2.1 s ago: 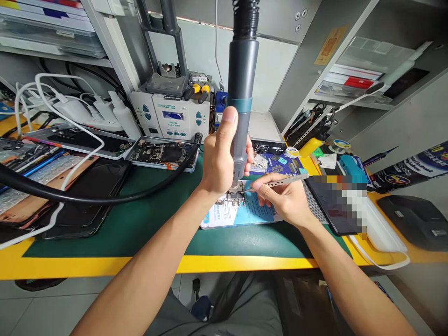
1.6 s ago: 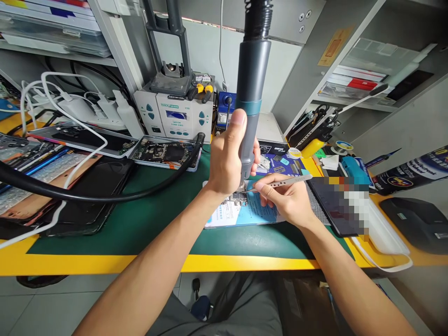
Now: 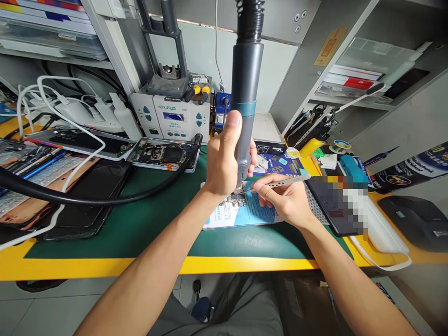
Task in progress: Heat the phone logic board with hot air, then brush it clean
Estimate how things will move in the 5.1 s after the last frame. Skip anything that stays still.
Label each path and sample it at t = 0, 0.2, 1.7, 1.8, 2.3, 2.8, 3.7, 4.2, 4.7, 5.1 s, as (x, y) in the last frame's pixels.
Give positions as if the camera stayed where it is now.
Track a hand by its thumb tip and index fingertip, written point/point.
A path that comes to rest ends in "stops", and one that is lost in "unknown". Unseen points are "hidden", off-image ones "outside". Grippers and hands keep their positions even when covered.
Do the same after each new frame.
left hand: (237, 100)/(256, 152) (241, 98)/(256, 155) (248, 98)/(256, 155) (247, 95)/(255, 153) (240, 92)/(253, 150) (245, 99)/(258, 155) (242, 96)/(259, 162) (243, 93)/(254, 151) (239, 95)/(252, 152) (241, 96)/(256, 156)

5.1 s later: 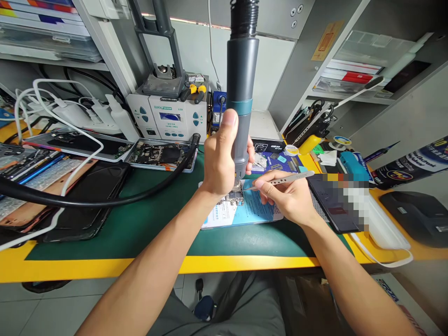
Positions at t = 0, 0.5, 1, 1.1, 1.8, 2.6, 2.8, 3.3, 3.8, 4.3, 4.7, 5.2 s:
dark gray hot air gun with teal band: (240, 106) (246, 109) (249, 111) (249, 111) (252, 113) (250, 112) (249, 111) (246, 110) (247, 110) (251, 113) (252, 113) (255, 114)
left hand: (232, 94)/(251, 154) (241, 101)/(256, 154) (241, 98)/(259, 157) (243, 98)/(260, 157) (251, 102)/(262, 160) (241, 94)/(260, 155) (241, 94)/(258, 159) (246, 95)/(257, 158) (237, 97)/(258, 151) (247, 105)/(260, 160) (249, 109)/(263, 160) (247, 100)/(262, 160)

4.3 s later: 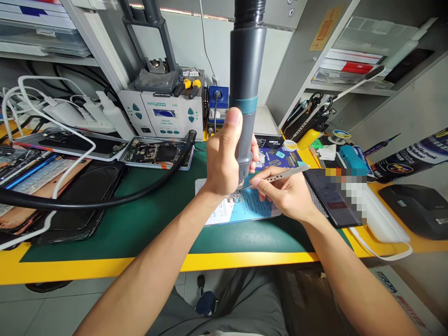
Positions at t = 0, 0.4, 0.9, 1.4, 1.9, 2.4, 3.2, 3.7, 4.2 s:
dark gray hot air gun with teal band: (244, 105) (246, 105) (248, 106) (248, 104) (240, 101) (240, 102) (246, 105) (243, 100) (235, 97)
left hand: (240, 96)/(256, 155) (242, 100)/(258, 155) (238, 89)/(258, 155) (250, 89)/(262, 152) (230, 78)/(254, 150) (238, 88)/(253, 150) (234, 92)/(260, 155) (236, 75)/(256, 153) (232, 79)/(251, 149)

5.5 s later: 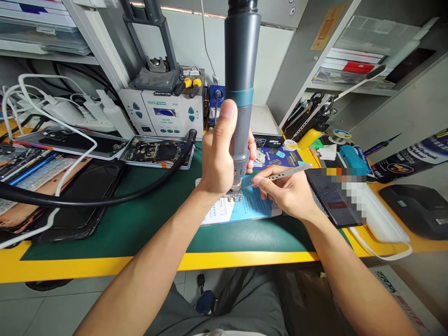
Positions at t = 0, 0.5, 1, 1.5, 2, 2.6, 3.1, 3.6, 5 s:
dark gray hot air gun with teal band: (239, 97) (234, 97) (242, 101) (236, 101) (225, 93) (215, 93) (208, 84) (209, 91) (219, 96)
metal tweezers: (277, 176) (278, 175) (279, 176) (278, 172) (278, 171) (272, 174) (263, 178) (268, 175) (277, 174)
left hand: (226, 75)/(255, 144) (235, 86)/(251, 148) (232, 87)/(257, 148) (233, 87)/(252, 150) (212, 68)/(246, 145) (206, 75)/(243, 140) (200, 71)/(237, 140) (196, 83)/(236, 142) (209, 84)/(244, 144)
right hand: (249, 180)/(257, 188) (247, 179)/(256, 187) (247, 179)/(256, 187) (248, 175)/(258, 183) (249, 169)/(254, 178) (241, 177)/(246, 182) (237, 182)/(240, 187) (240, 178)/(246, 184) (254, 166)/(260, 185)

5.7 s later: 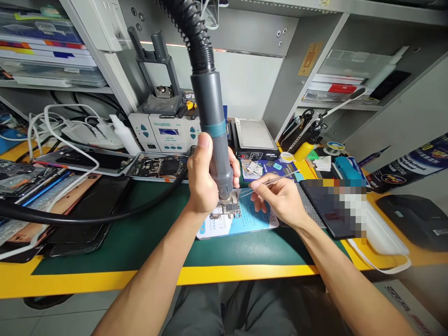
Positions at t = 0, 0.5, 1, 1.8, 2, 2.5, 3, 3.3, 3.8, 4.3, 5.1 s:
dark gray hot air gun with teal band: (214, 129) (216, 126) (217, 133) (219, 135) (220, 139) (214, 140) (215, 125) (212, 120) (201, 121) (201, 122) (199, 127)
metal tweezers: (270, 184) (276, 181) (316, 226) (305, 232) (261, 239) (266, 229) (281, 237) (299, 218) (266, 185) (273, 218) (282, 216)
left hand: (206, 124)/(236, 165) (208, 121)/(239, 163) (208, 131)/(237, 170) (210, 138)/(237, 160) (210, 140)/(234, 167) (203, 139)/(230, 169) (208, 123)/(235, 163) (205, 113)/(234, 159) (183, 115)/(225, 161) (186, 112)/(225, 162) (192, 116)/(227, 164)
right hand: (245, 181)/(254, 195) (251, 177)/(250, 177) (298, 203)/(287, 219) (265, 214)/(270, 203) (241, 222)/(245, 208) (244, 221)/(248, 207) (261, 221)/(253, 211) (275, 205)/(263, 198) (248, 188)/(247, 191) (256, 207)/(244, 201) (264, 201)/(254, 193)

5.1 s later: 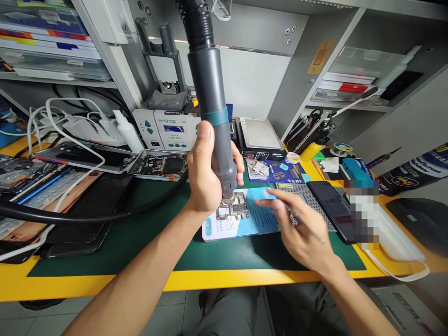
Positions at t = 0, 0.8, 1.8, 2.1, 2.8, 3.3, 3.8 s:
dark gray hot air gun with teal band: (215, 119) (222, 121) (222, 119) (224, 120) (233, 124) (228, 121) (238, 126)
metal tweezers: (296, 218) (277, 181) (271, 187) stops
left hand: (210, 104)/(241, 162) (212, 107)/(243, 161) (208, 103)/(245, 159) (205, 109)/(245, 162) (220, 112)/(252, 166) (228, 113)/(246, 163) (228, 115)/(255, 162)
right hand: (276, 202)/(265, 193) (258, 176)/(265, 200) (243, 200)/(255, 210) (242, 200)/(257, 213) (243, 198)/(258, 213) (243, 197)/(258, 214) (242, 195)/(252, 209)

